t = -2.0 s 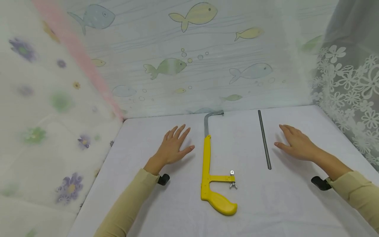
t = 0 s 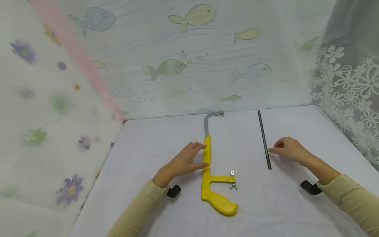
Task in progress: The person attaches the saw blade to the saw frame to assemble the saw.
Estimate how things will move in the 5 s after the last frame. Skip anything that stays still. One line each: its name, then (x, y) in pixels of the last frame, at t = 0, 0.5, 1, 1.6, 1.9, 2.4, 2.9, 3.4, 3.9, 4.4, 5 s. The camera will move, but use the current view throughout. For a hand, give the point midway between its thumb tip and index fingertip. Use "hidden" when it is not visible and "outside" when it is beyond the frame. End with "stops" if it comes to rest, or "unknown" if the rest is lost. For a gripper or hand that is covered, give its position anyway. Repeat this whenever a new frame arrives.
dark metal saw blade: (264, 140) (264, 140) (264, 140) (264, 140) (263, 140) (263, 139) (263, 139) (263, 139) (261, 137) (256, 137) (251, 139)
left hand: (205, 156) (212, 163) (217, 173) (220, 178) (222, 179) (223, 181) stops
right hand: (270, 149) (270, 152) (268, 152) (268, 151) (267, 151) (267, 151) (267, 152) (266, 151) (264, 151) (260, 151) (255, 153)

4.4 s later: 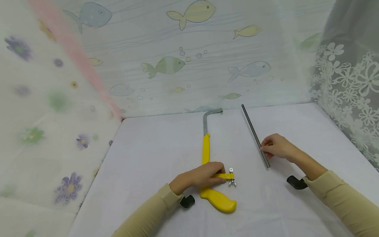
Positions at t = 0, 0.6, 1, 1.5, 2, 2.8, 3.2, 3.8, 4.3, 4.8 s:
dark metal saw blade: (255, 136) (250, 137) (247, 138) (244, 138) (239, 139) (235, 139) (235, 139) (234, 140) (232, 140) (230, 140)
right hand: (259, 149) (254, 151) (250, 151) (247, 151) (243, 151) (240, 151) (240, 152) (237, 152) (235, 153) (232, 155)

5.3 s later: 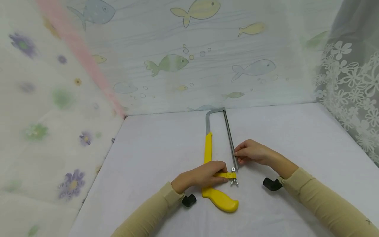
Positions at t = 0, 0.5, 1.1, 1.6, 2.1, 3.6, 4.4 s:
right hand: (232, 154) (230, 155) (230, 156) (230, 156) (231, 156) (237, 189) (236, 188)

